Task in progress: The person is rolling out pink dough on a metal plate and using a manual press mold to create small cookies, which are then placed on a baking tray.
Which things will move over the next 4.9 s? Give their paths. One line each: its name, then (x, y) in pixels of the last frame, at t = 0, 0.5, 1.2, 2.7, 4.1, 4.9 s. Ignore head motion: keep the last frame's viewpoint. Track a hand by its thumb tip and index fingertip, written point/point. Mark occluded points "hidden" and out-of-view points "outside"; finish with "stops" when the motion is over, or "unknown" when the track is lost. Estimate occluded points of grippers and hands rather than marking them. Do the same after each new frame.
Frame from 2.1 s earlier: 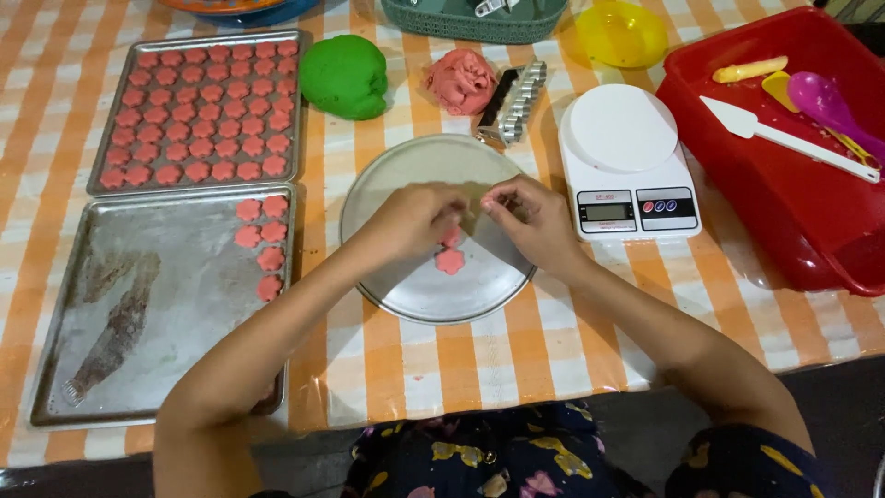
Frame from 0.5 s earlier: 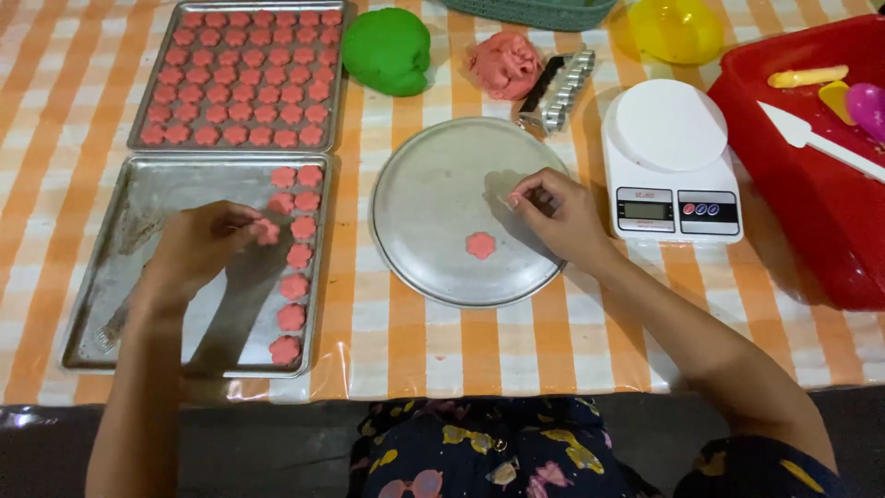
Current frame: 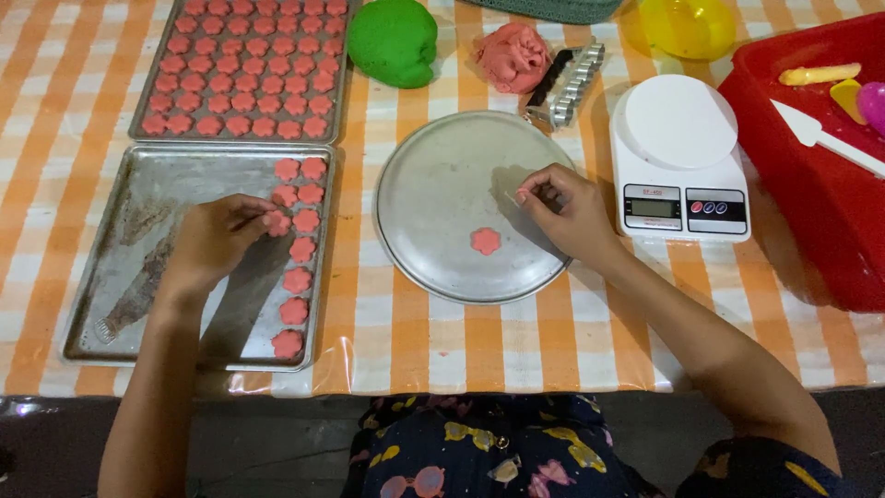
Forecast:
pink flower-shaped cookie: (485, 241) (485, 241) (485, 241) (481, 242) (276, 250) (275, 250)
left hand: (270, 217)/(275, 209) (268, 217)/(270, 207) (282, 220)/(279, 217) (480, 247)/(479, 242) (271, 243)/(265, 237) (278, 250)/(270, 238)

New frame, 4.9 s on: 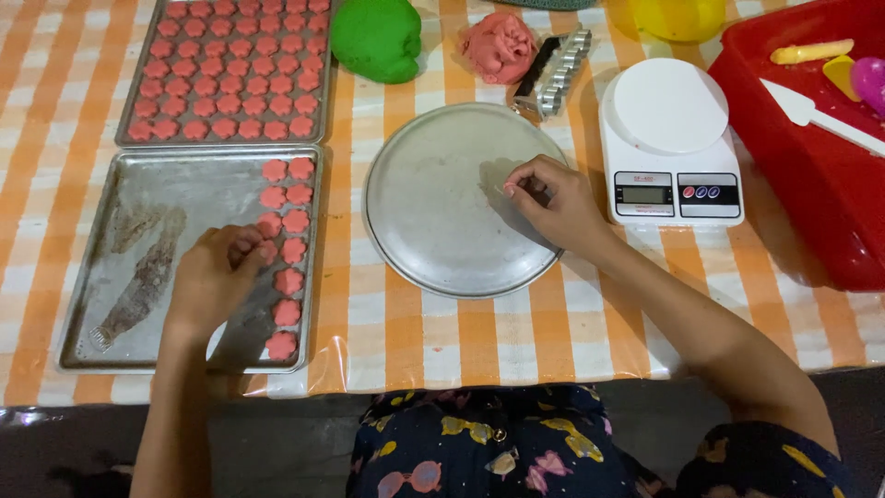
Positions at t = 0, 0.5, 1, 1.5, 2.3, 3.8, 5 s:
white spatula: (838, 127) (838, 127) (838, 127) (838, 127) (838, 127) (838, 127) (867, 101)
left hand: (267, 252)/(259, 241) (264, 248)/(261, 242) (270, 251)/(257, 245) (247, 261)/(255, 247) (465, 155)/(486, 118) (486, 77)/outside (507, 84)/(528, 51)
right hand: (509, 191)/(510, 187) (510, 190)/(509, 188) (509, 189)/(510, 186) (509, 190)/(508, 187) (510, 192)/(511, 186) (755, 65)/(723, 54) (832, 147)/(818, 146)

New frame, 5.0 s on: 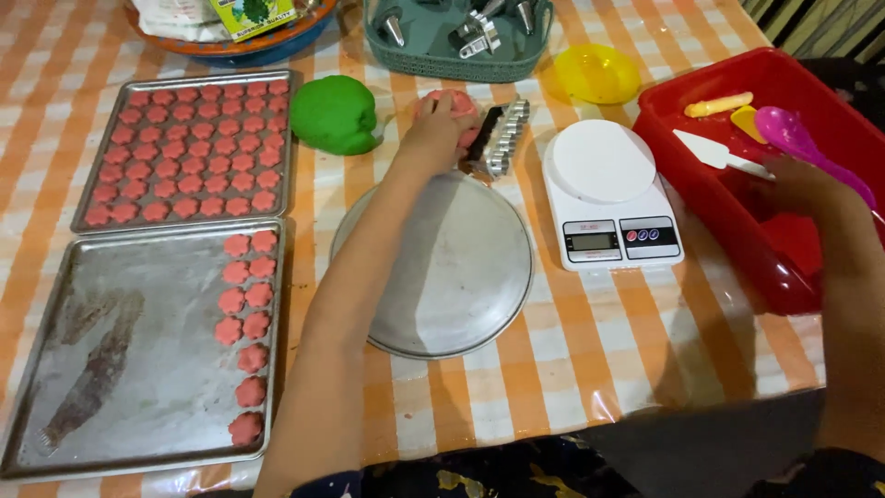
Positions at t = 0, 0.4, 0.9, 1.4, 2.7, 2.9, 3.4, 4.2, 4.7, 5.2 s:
white spatula: (754, 167) (763, 167) (633, 135) (448, 164) (424, 136) (427, 134) (530, 67) (743, 180) (770, 208) (770, 208)
large pink dough lump: (451, 116) (449, 112) (448, 116) (424, 125) (437, 114) (435, 116) (435, 135) stops
small pink dough ball: hidden hidden hidden hidden hidden (434, 147) (508, 78) (616, 163) (595, 163) (449, 216)
left hand: (460, 153)/(476, 124) (446, 129)/(456, 118) (446, 127)/(443, 105) (424, 136)/(411, 109) (429, 137)/(416, 142) (438, 149)/(430, 158) (531, 99)/(510, 53) (562, 53)/(572, 4) (354, 140)/(414, 100) (440, 106)/(467, 101)
right hand: (748, 192)/(737, 191) (775, 188)/(783, 183) (651, 149)/(645, 152) (447, 150)/(448, 150) (459, 157)/(458, 162) (457, 156)/(454, 162) (547, 121)/(536, 106) (737, 171)/(756, 151) (592, 139)/(597, 140) (508, 119)/(491, 150)

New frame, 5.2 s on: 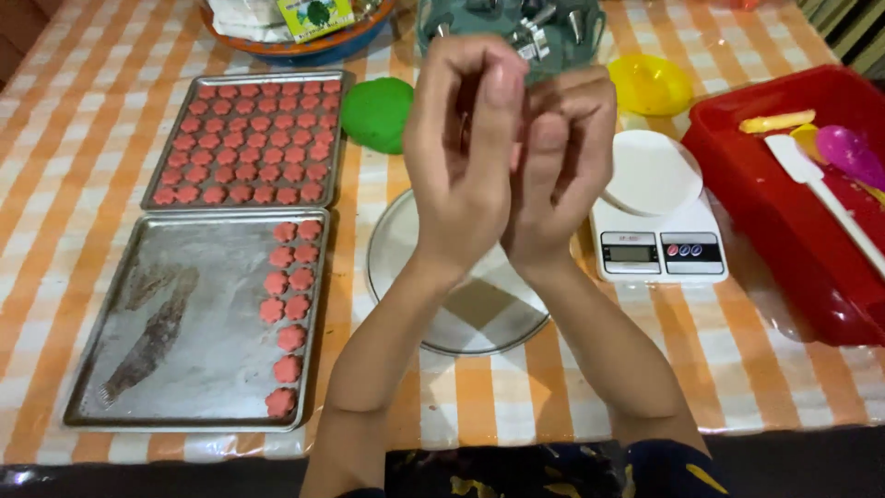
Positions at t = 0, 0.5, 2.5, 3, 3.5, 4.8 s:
small pink dough ball: (514, 152) (545, 161) (489, 180) hidden hidden hidden
left hand: (497, 78)/(521, 77) (553, 77)/(564, 104) (410, 59)/(436, 52) (632, 283)/(622, 224) (495, 363)/(469, 302) (482, 373)/(467, 304)
right hand: (556, 102)/(536, 133) (588, 75)/(524, 125) (517, 84)/(509, 150) (420, 227)/(409, 192) (439, 279)/(423, 233) (415, 212)/(409, 177)

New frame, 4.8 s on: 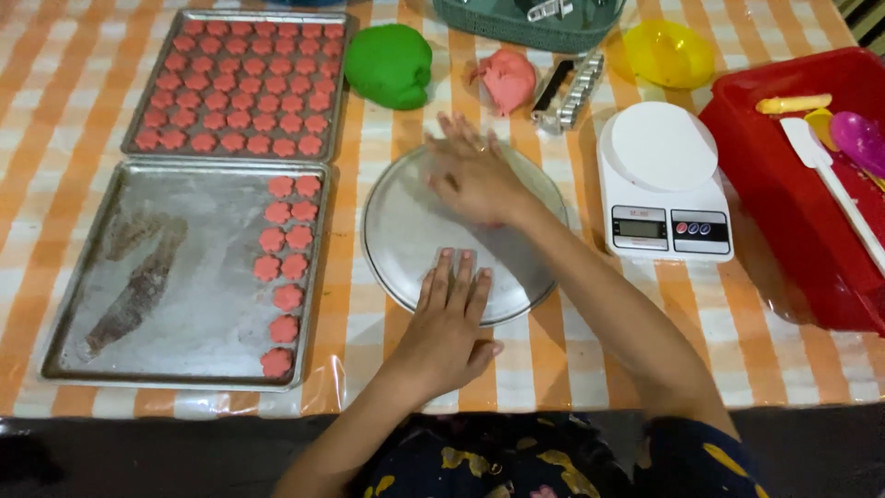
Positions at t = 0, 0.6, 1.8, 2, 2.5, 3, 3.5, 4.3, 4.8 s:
small pink dough ball: hidden (491, 181) (495, 189) (495, 190) (498, 191) (501, 191) (505, 191) (494, 200) (488, 206)
left hand: (496, 346)/(484, 277) (500, 341)/(488, 272) (494, 348)/(485, 277) (498, 349)/(488, 278) (500, 345)/(489, 276) (499, 348)/(488, 280) (495, 349)/(487, 279) (482, 339)/(446, 267) (478, 336)/(448, 267)
right hand: (432, 179)/(426, 142) (447, 122)/(457, 88) (465, 198)/(460, 154) (454, 147)/(462, 119) (460, 236)/(445, 186) (376, 219)/(379, 182) (487, 161)/(479, 140) (420, 229)/(413, 178) (454, 155)/(460, 125)

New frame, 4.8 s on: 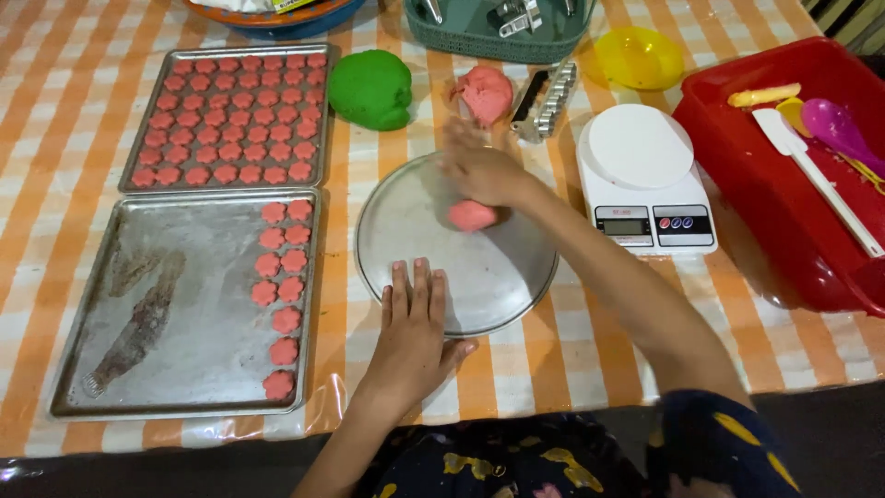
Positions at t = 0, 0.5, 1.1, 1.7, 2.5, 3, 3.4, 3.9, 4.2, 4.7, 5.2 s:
small pink dough ball: (473, 214) (489, 238) hidden hidden hidden hidden (483, 212) (471, 238) (459, 233) hidden hidden
round metal plate: (456, 242) (456, 242) (456, 242) (456, 242) (456, 242) (456, 242) (456, 242) (456, 242) (456, 242) (456, 242) (473, 253)
right hand: (435, 168)/(440, 139) (472, 217)/(463, 170) (456, 235)/(446, 184) (427, 267)/(412, 210) (415, 255)/(410, 213) (387, 232)/(388, 195) (465, 149)/(430, 170) (471, 243)/(462, 216) (457, 250)/(443, 228) (404, 224)/(401, 186) (423, 234)/(407, 194)

